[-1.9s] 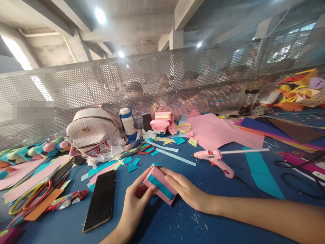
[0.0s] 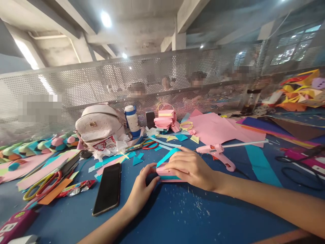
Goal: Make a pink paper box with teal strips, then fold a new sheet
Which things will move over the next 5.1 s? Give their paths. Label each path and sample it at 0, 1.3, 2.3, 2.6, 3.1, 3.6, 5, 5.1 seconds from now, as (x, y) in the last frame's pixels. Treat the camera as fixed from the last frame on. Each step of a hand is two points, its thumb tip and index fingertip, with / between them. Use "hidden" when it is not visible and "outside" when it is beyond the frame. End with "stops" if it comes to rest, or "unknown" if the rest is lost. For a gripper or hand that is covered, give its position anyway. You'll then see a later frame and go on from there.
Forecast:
pink paper box with teal strips and handle: (168, 173) (174, 117) (163, 115) (163, 116) (163, 117) (162, 116) (172, 144) (172, 144)
right hand: (169, 171)/(161, 170) (172, 103)/(169, 101) (160, 101)/(162, 99) (160, 104)/(161, 102) (156, 109)/(157, 107) (155, 106)/(157, 104) (112, 191)/(104, 185) (107, 188)/(103, 163)

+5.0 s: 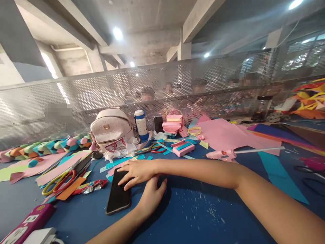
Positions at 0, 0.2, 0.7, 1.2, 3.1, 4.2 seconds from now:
pink paper box with teal strips and handle: (183, 148) (183, 148) (183, 148) (183, 148) (176, 135) (169, 112)
right hand: (124, 191)/(117, 185) (119, 189)/(115, 164) (116, 198)/(117, 162) unknown

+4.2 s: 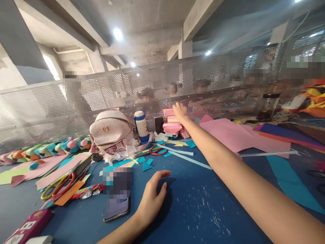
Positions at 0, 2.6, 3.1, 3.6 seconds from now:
right hand: (172, 111)/(173, 107) (180, 214)/(170, 221) (181, 216)/(171, 222) (180, 213)/(171, 221)

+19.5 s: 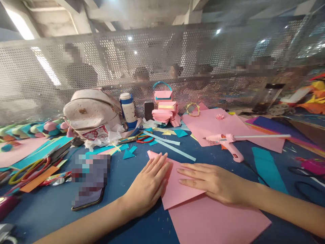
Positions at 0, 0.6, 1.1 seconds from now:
large pink paper sheet: (196, 203) (192, 182) (184, 192)
left hand: (165, 182)/(174, 162) (150, 156)/(139, 136) (156, 167)/(163, 162)
right hand: (200, 188)/(179, 182) (203, 161)/(191, 151) (201, 161)/(197, 165)

